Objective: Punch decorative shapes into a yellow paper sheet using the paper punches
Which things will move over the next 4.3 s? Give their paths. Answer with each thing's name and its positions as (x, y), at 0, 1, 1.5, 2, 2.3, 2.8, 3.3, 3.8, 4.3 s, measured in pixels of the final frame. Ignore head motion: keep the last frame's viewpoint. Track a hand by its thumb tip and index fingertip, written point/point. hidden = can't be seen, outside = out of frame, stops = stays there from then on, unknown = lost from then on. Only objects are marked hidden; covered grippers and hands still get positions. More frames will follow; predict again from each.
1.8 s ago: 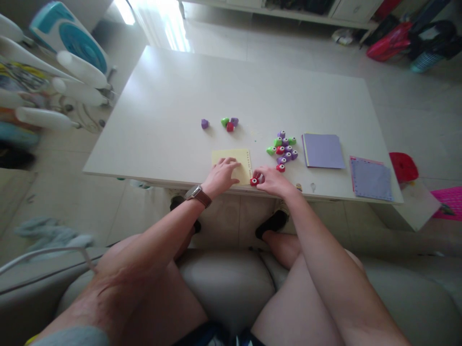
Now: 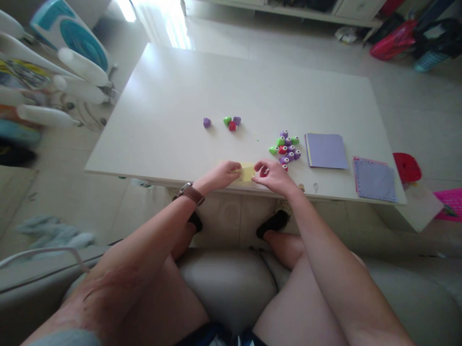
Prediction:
yellow paper sheet: (243, 173) (244, 173) (235, 182) (235, 183) (235, 183) (235, 183) (234, 183) (232, 183) (223, 169)
left hand: (239, 175)/(238, 179) (246, 171)/(243, 180) (249, 171)/(255, 168) (251, 169)/(252, 169) (253, 168)/(252, 170) (250, 168)/(251, 170) (250, 168)/(252, 171) (249, 168)/(251, 168) (239, 179)/(243, 171)
right hand: (254, 179)/(255, 173) (257, 172)/(257, 168) (250, 168)/(254, 167) (249, 167)/(256, 163) (249, 167)/(256, 165) (251, 169)/(253, 169) (253, 170)/(253, 172) (255, 163)/(262, 160) (258, 160)/(267, 158)

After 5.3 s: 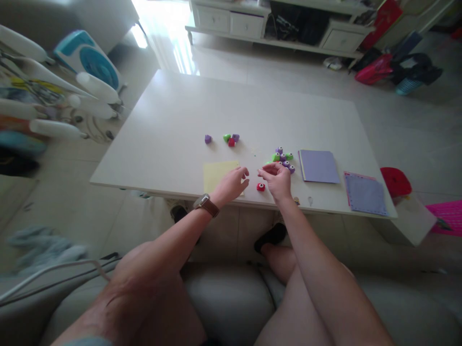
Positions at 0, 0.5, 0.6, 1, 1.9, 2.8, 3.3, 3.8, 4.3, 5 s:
red paper punch: (261, 187) (261, 187) (261, 187) (261, 187) (277, 179) hidden hidden (279, 181) stops
purple paper punch: (208, 139) (208, 139) (208, 139) (208, 139) (208, 139) (209, 141) (212, 146) (250, 176) (253, 189) (250, 190)
thin yellow paper strip: (255, 170) (252, 152) (255, 154) (257, 155) (253, 154) (253, 154) hidden hidden hidden hidden
left hand: (248, 181)/(249, 179) (229, 181)/(233, 179) (229, 179)/(234, 177) (230, 186)/(234, 184) (230, 182)/(234, 180) (209, 151)/(212, 141) (217, 150)/(214, 146) (248, 187)/(243, 175) (234, 199)/(239, 197) (236, 195)/(240, 200)
right hand: (257, 169)/(264, 169) (264, 154)/(267, 154) (266, 155)/(269, 155) (265, 162)/(265, 160) (277, 181)/(272, 179) (259, 178)/(257, 177) (256, 178)/(254, 177) (248, 179)/(250, 175) (255, 193)/(250, 191) (250, 193)/(246, 191)

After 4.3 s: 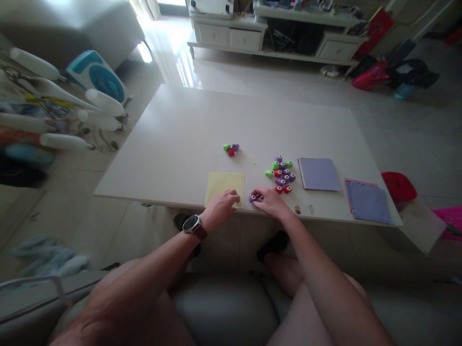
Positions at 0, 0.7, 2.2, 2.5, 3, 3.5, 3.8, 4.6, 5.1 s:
left hand: (235, 208)/(239, 206) (237, 205)/(241, 209) (235, 208)/(241, 195) (235, 207)/(240, 193) (235, 207)/(241, 193) (235, 207)/(241, 194) (235, 207)/(241, 194) (252, 203)/(241, 201) (250, 203)/(242, 199)
right hand: (255, 201)/(250, 199) (251, 202)/(247, 200) (249, 205)/(244, 202) (248, 205)/(244, 203) (248, 205)/(243, 203) stops

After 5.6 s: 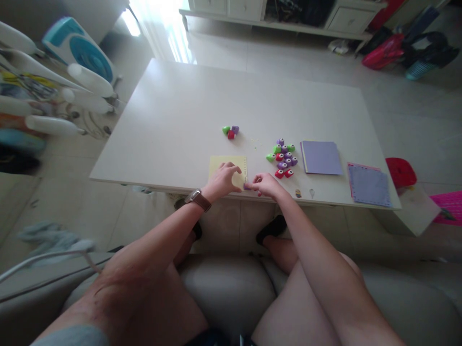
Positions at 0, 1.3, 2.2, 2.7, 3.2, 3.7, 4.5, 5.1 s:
purple paper punch: (248, 185) (259, 177) (263, 178) (259, 180) (262, 177) (264, 177) (271, 167) (271, 165)
right hand: (243, 187)/(253, 186) (258, 176)/(258, 175) (260, 183)/(255, 174) (254, 182)/(251, 175) (255, 180)/(251, 168) (251, 186)/(248, 179) (257, 181)/(256, 175) (253, 186)/(253, 178)

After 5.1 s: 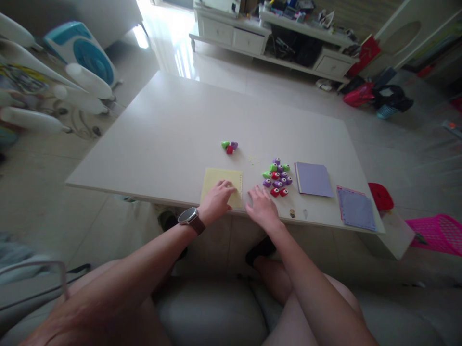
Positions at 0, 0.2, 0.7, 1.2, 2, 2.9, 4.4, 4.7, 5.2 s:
left hand: (230, 207)/(237, 193) (230, 207)/(237, 193) (230, 207)/(237, 193) (230, 207)/(237, 193) (229, 207)/(236, 193) (229, 207)/(236, 193) (229, 206)/(237, 194) (230, 208)/(237, 194) (220, 164)/(222, 158)

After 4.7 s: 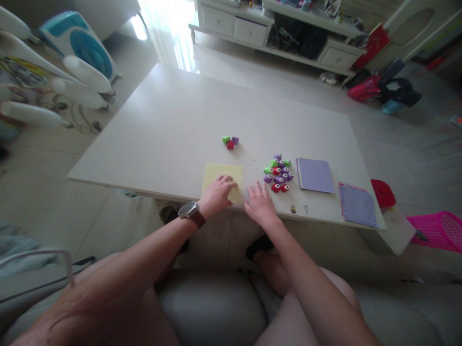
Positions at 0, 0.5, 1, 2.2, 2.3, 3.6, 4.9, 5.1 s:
yellow paper sheet: (222, 184) (222, 184) (222, 184) (222, 184) (222, 184) (231, 178) stops
green paper punch: (226, 140) (226, 140) (227, 138) (252, 179) (254, 181) (258, 192) stops
left hand: (230, 203)/(238, 189) (221, 159)/(223, 153) (222, 145)/(231, 139) (239, 193)/(247, 178) (237, 197)/(245, 183) (237, 191)/(234, 199) stops
right hand: (247, 200)/(248, 190) (245, 198)/(246, 190) (247, 192)/(246, 189) (247, 181)/(250, 178) (254, 179)/(255, 177) (257, 186)/(257, 186) stops

